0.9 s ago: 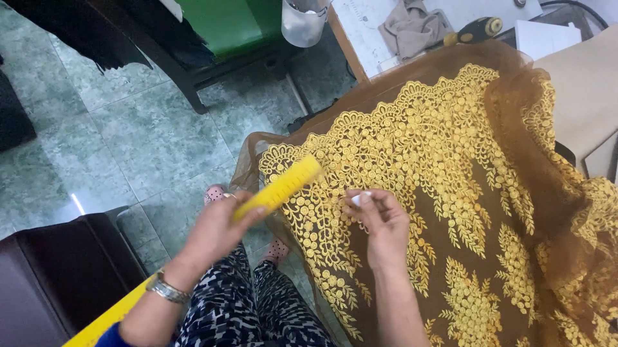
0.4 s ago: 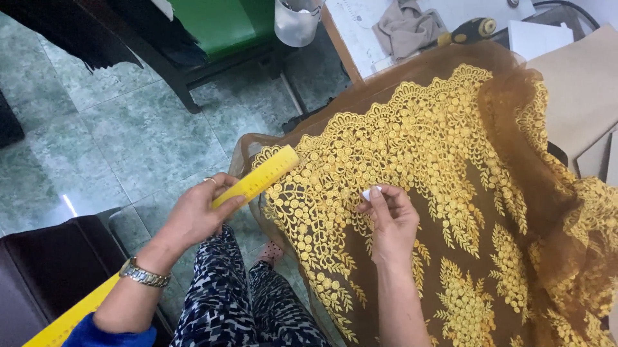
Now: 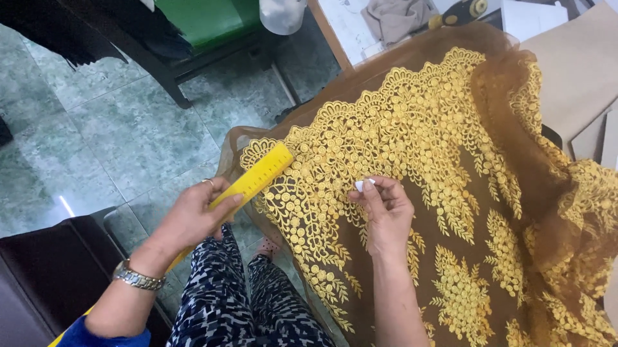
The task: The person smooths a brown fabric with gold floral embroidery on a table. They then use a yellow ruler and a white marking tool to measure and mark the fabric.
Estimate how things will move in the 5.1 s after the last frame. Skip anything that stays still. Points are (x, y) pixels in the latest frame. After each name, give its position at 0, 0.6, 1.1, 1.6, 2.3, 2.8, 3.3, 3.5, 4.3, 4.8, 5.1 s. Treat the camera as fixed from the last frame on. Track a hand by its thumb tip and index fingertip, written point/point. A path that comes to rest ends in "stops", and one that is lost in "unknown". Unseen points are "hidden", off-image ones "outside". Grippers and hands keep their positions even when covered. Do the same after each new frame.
long yellow ruler: (249, 184) (260, 194) (257, 191) (254, 192) (257, 188) (258, 188) (258, 190) (259, 191) (259, 190) (256, 191) (251, 185)
white tailor's chalk: (362, 184) (363, 188) (357, 189) (355, 189) (354, 189) (353, 189) (354, 190) (353, 192) stops
left hand: (238, 201)/(240, 201) (248, 211)/(251, 200) (250, 208)/(248, 205) (249, 205)/(254, 202) (252, 201)/(257, 199) (253, 201)/(258, 199) (254, 203)/(259, 200) (254, 205)/(259, 201) (254, 204)/(259, 202) (250, 203)/(256, 197) (244, 200)/(251, 197)
right hand: (366, 183)/(367, 179) (367, 190)/(370, 184) (362, 189)/(365, 183) (361, 188)/(362, 182) (359, 188)/(360, 182) (357, 189)/(360, 184) (356, 192)/(362, 184) (356, 193)/(360, 185) stops

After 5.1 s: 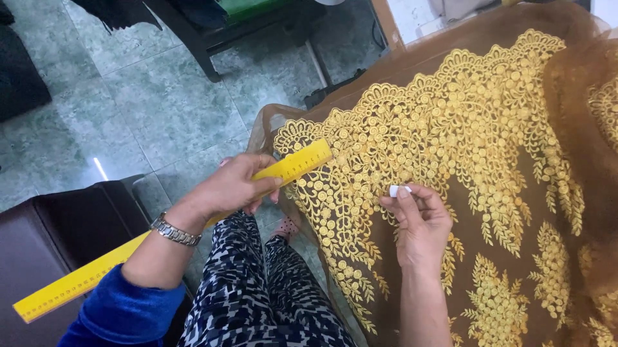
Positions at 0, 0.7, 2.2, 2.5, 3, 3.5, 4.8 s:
long yellow ruler: (287, 169) (292, 176) (297, 176) (297, 176) (299, 176) (299, 178) (278, 201)
white tailor's chalk: (397, 191) (393, 189) (339, 149) (341, 156) (340, 152) (341, 156) (442, 248)
left hand: (279, 184)/(285, 181) (286, 190)/(292, 183) (283, 190)/(291, 187) (284, 189)/(290, 187) (285, 192)/(290, 184) (286, 193)/(291, 185) (274, 221)/(272, 226)
right hand: (402, 191)/(406, 184) (398, 188)/(402, 183) (344, 154)/(340, 151) (348, 162)/(343, 160) (345, 158)/(342, 157) (348, 163)/(343, 163) (440, 255)/(439, 240)

